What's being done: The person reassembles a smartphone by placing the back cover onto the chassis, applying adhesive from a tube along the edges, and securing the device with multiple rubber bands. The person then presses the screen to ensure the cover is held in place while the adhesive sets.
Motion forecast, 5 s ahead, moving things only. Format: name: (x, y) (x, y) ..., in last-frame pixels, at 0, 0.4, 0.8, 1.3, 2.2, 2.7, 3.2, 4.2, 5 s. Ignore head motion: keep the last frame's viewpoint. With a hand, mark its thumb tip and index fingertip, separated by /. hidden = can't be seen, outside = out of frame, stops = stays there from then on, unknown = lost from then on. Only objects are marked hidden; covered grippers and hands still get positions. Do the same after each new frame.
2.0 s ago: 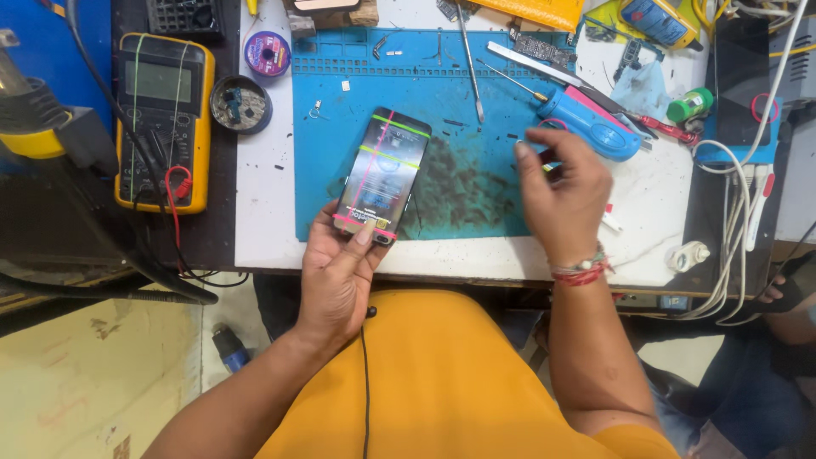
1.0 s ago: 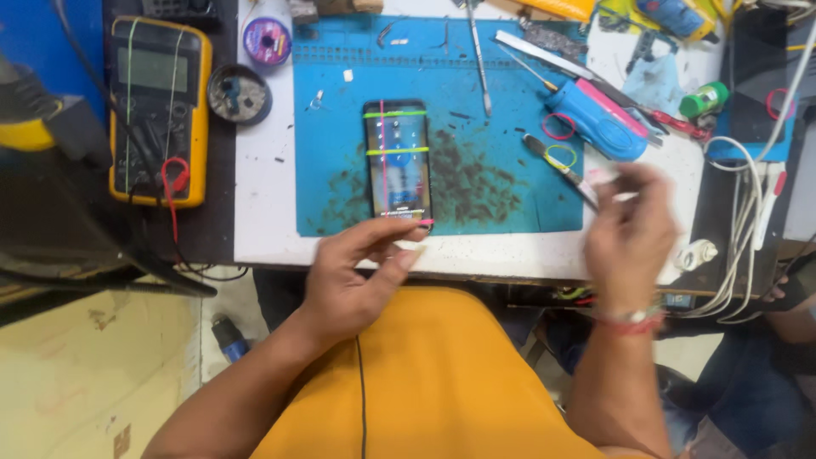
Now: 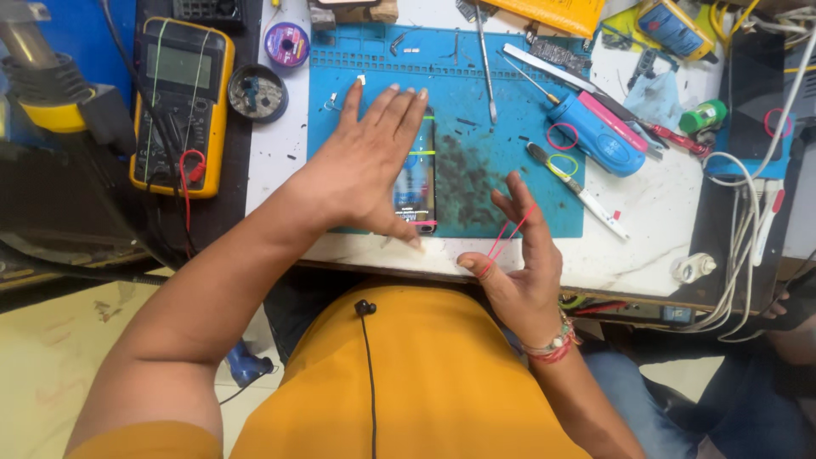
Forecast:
black smartphone: (411, 176) (419, 181) (454, 210) (407, 95) (479, 257) (457, 214) (425, 202) (421, 199) (403, 198)
pink rubber band: (505, 242) (488, 211) (474, 191) (516, 218) (474, 272) (463, 226) (427, 192) (426, 183) (401, 184)
pink rubber band: (778, 122) (778, 122) (778, 122) (778, 122) (778, 122) (778, 122) (778, 122) (775, 112) (469, 238)
left hand: (415, 251)/(415, 99) (419, 253)/(431, 105) (458, 275)/(482, 150) (455, 149)/(360, 23) (449, 307)/(525, 190) (452, 304)/(476, 157) (433, 235)/(414, 174) (417, 226)/(411, 204) (459, 270)/(456, 229)
right hand: (457, 258)/(518, 182) (439, 230)/(505, 146) (452, 243)/(442, 166) (577, 291)/(537, 274) (489, 230)/(495, 168) (458, 256)/(451, 241) (686, 188)/(699, 175) (783, 125)/(806, 119) (504, 246)/(491, 227)

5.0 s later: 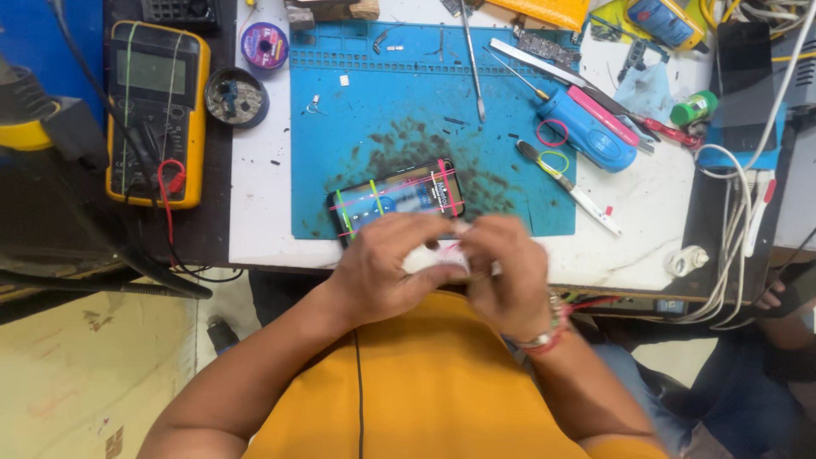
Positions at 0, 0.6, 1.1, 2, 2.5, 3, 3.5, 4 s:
black smartphone: (396, 200) (396, 200) (423, 222) (377, 161) (437, 260) (407, 200) (427, 215) (406, 194)
pink rubber band: (456, 252) (502, 243) (466, 225) (497, 209) (481, 262) (436, 188) (482, 211) (444, 179)
blue electric glue remover tool: (587, 130) (587, 130) (587, 130) (587, 130) (587, 130) (587, 130) (587, 130) (574, 119)
left hand: (453, 273)/(448, 232) (445, 280)/(457, 248) (417, 245)/(428, 191) (394, 184)/(384, 113) (447, 289)/(457, 223) (414, 249)/(414, 172) (432, 252)/(435, 171) (414, 233)/(402, 154)
right hand: (498, 245)/(484, 228) (468, 256)/(518, 210) (443, 234)/(470, 175) (607, 232)/(573, 197) (514, 173)/(482, 146) (483, 252)/(462, 252) (457, 260)/(494, 153) (547, 135)/(583, 85)

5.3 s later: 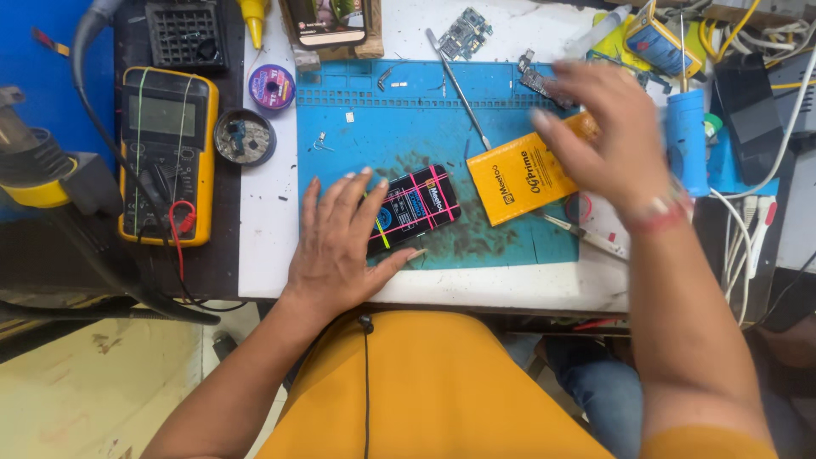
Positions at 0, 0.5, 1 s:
left hand: (413, 257)/(380, 184) (421, 283)/(374, 192) (414, 274)/(376, 202)
right hand: (532, 125)/(545, 86) (434, 71)/outside outside/(447, 1)

